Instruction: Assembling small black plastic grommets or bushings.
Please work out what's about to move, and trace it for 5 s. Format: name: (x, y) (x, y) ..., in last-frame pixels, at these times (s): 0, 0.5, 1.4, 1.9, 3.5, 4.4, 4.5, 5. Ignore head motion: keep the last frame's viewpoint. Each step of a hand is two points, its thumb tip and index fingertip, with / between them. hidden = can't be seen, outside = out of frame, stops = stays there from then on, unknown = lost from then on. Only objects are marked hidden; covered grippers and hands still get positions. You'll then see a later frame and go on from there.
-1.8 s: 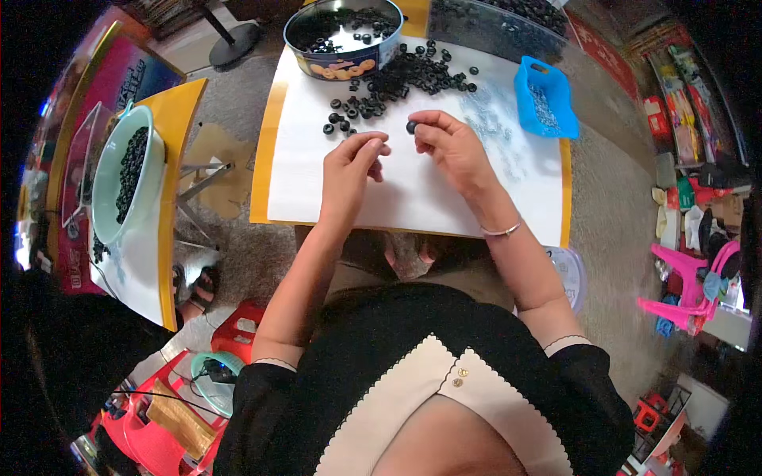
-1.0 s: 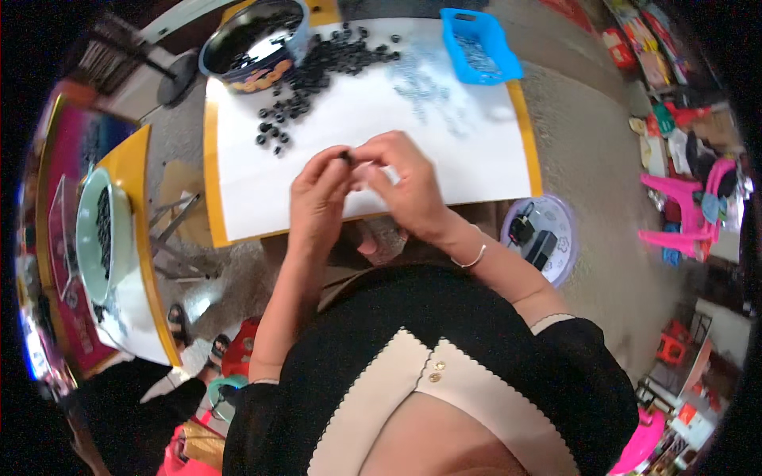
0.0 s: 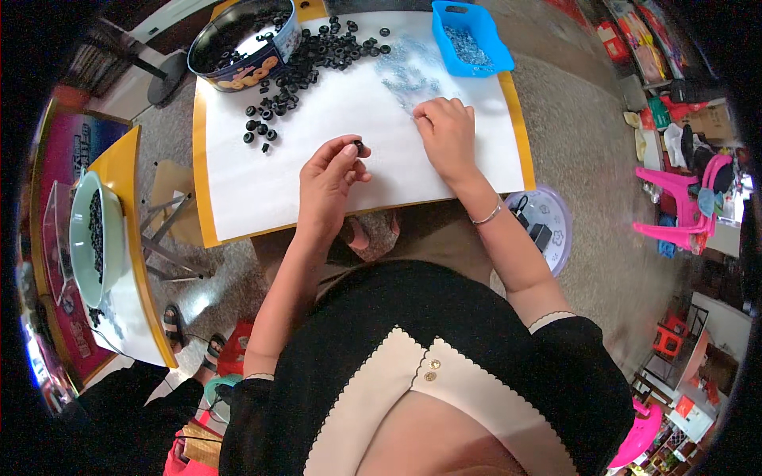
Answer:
black plastic grommet: (358, 146) (357, 147) (351, 163) (296, 190) (344, 162) (354, 166) (343, 160) hidden
left hand: (351, 145)/(359, 140) (350, 148)/(359, 141) (344, 162)/(355, 157) (281, 189)/(299, 179) (334, 158)/(345, 149) (349, 167)/(357, 159) (331, 156)/(343, 148) (351, 155)/(361, 144)
right hand: (420, 117)/(420, 113) (424, 113)/(422, 108) (361, 155)/(360, 151) (272, 138)/(266, 137) (354, 167)/(352, 158) (359, 183)/(358, 171) (358, 179)/(353, 163) (359, 157)/(351, 141)

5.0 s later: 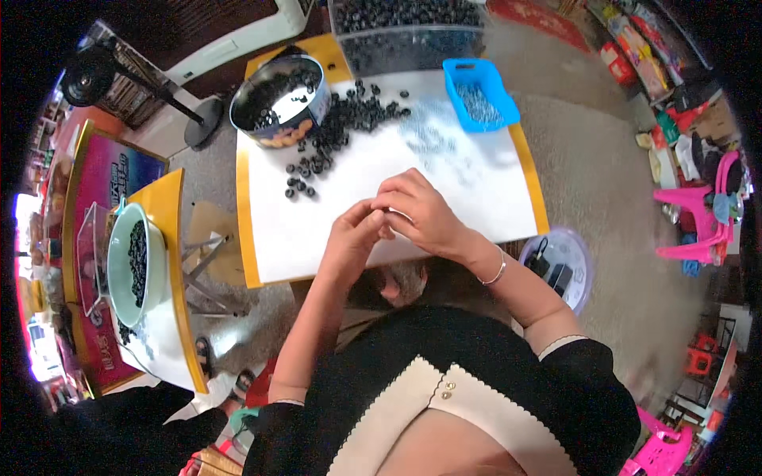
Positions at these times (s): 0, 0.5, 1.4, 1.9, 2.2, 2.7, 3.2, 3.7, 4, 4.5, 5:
black plastic grommet: hidden hidden (343, 183) (353, 201) (364, 203) (388, 202) (390, 206) (394, 209) (392, 209) (385, 216) (357, 215)
left hand: (380, 212)/(388, 201) (351, 207)/(365, 200) (340, 193)/(344, 183) (342, 201)/(356, 191) (355, 202)/(366, 195) (385, 203)/(390, 194) (383, 205)/(391, 199) (387, 205)/(395, 201) (386, 208)/(394, 204) (377, 213)/(390, 211) (345, 213)/(363, 208)
right hand: (386, 215)/(379, 201) outside (352, 187)/(346, 178) (429, 196)/(425, 191) (443, 174)/(444, 169) (423, 188)/(424, 186) (405, 213)/(407, 210) (402, 216)/(405, 214) (399, 216)/(403, 212) (385, 223)/(386, 212) (352, 167)/(360, 162)

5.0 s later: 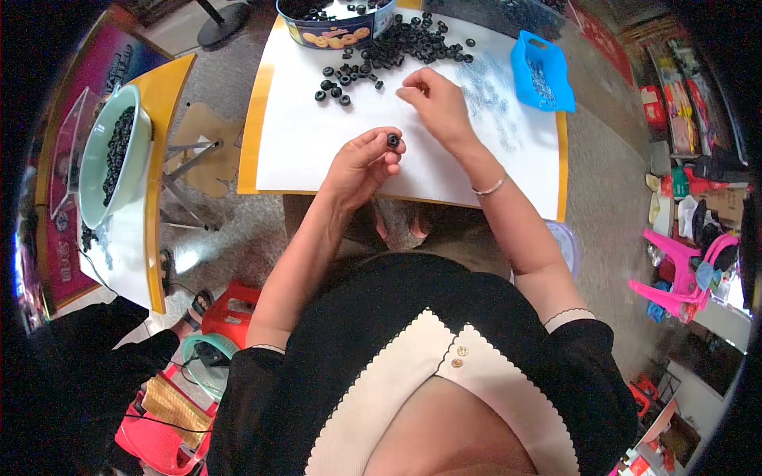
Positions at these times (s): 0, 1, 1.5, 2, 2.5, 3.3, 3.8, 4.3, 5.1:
black plastic grommet: (393, 140) (411, 136) (411, 145) (418, 150) (420, 147) (422, 144) (435, 141) hidden hidden
small black plastic insert: (379, 84) (422, 136) hidden hidden hidden hidden hidden hidden hidden
left hand: (382, 134)/(399, 135) (399, 130)/(410, 128) (406, 137)/(412, 137) (412, 139)/(419, 139) (408, 162)/(420, 171) (411, 127)/(419, 132) (426, 127)/(435, 131) (406, 135)/(415, 135) (393, 140)/(406, 140)
right hand: (400, 91)/(407, 89) (429, 141)/(423, 131) (426, 149)/(424, 143) (426, 155)/(429, 150) (415, 179)/(424, 170) (437, 159)/(434, 143) (446, 152)/(446, 136) (555, 5)/(559, 2) (378, 65)/(371, 57)

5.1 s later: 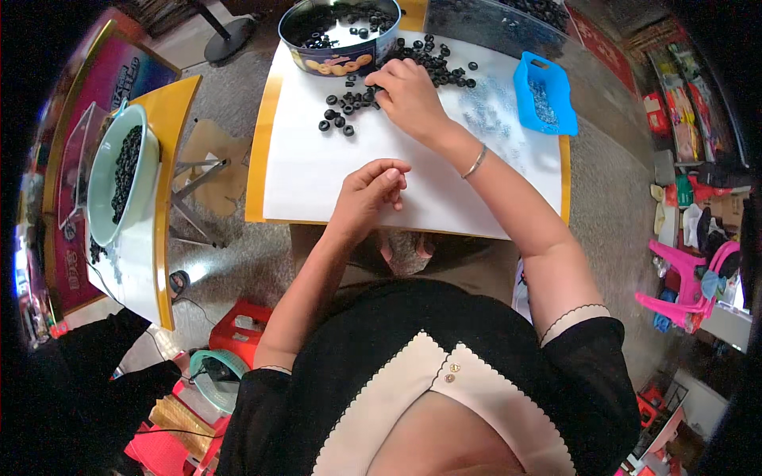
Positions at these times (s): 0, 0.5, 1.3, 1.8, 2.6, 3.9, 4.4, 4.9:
black plastic grommet: hidden (394, 98) (426, 162) (428, 165) (421, 169) (393, 183) (384, 152) (405, 158)
small black plastic insert: hidden hidden (391, 106) (391, 106) (391, 106) (391, 106) (399, 138) (415, 164)
left hand: (396, 171)/(409, 170) (382, 155)/(395, 153) (413, 164)/(416, 148) (424, 175)/(432, 158) (415, 171)/(424, 157) (384, 181)/(396, 171) (373, 152)/(384, 143) (399, 159)/(405, 149)
right hand: (381, 92)/(374, 84) (400, 106)/(396, 90) (435, 170)/(424, 157) (435, 174)/(418, 175) (522, 171)/(525, 170) (402, 114)/(406, 109) (403, 145)/(403, 133) (422, 168)/(422, 161)

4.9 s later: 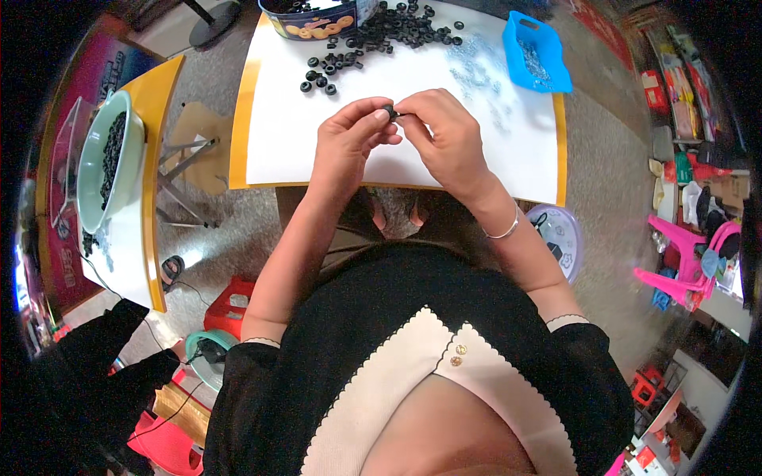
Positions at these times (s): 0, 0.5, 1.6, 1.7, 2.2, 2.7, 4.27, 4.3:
left hand: (382, 113)/(389, 103) (386, 118)/(393, 110) (400, 130)/(411, 142) (398, 130)/(413, 141) (419, 127)/(432, 139) (419, 117)/(431, 128) (334, 113)/(344, 108) (335, 109)/(344, 104)
right hand: (407, 119)/(405, 111) (408, 130)/(411, 123) (403, 145)/(399, 129) (405, 143)/(399, 127) (425, 140)/(416, 127) (420, 119)/(406, 114) (348, 104)/(349, 92) (351, 109)/(353, 96)

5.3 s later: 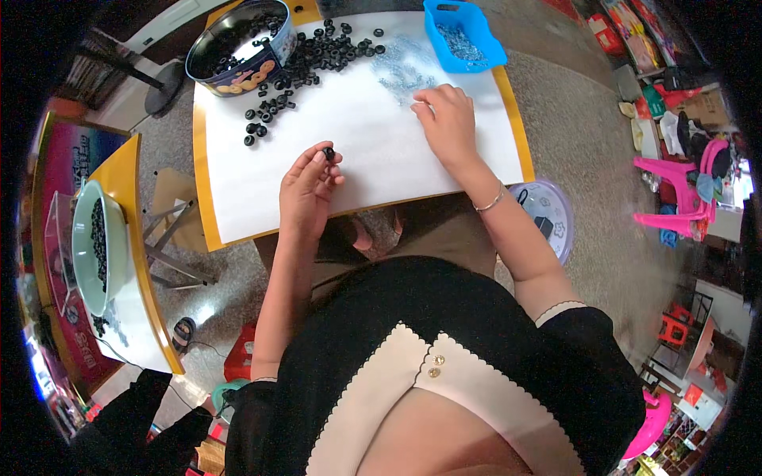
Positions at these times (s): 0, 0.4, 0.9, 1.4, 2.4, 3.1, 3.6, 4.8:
black plastic grommet: (329, 154) (345, 144) (354, 143) (346, 150) (333, 151) (316, 141) hidden (343, 164)
small black plastic insert: (292, 105) (292, 105) (292, 105) (292, 105) (292, 105) (319, 136) hidden hidden
left hand: (320, 153)/(330, 144) (333, 144)/(341, 136) (344, 142)/(355, 133) (339, 148)/(350, 141) (325, 150)/(335, 142) (307, 142)/(315, 133) (329, 149)/(337, 142) (333, 158)/(351, 158)
right hand: (420, 106)/(419, 100) (401, 115)/(398, 113) (368, 140)/(367, 139) (352, 148)/(355, 144) (332, 123)/(333, 124) (328, 136)/(326, 127) (348, 161)/(344, 154) (353, 167)/(349, 153)

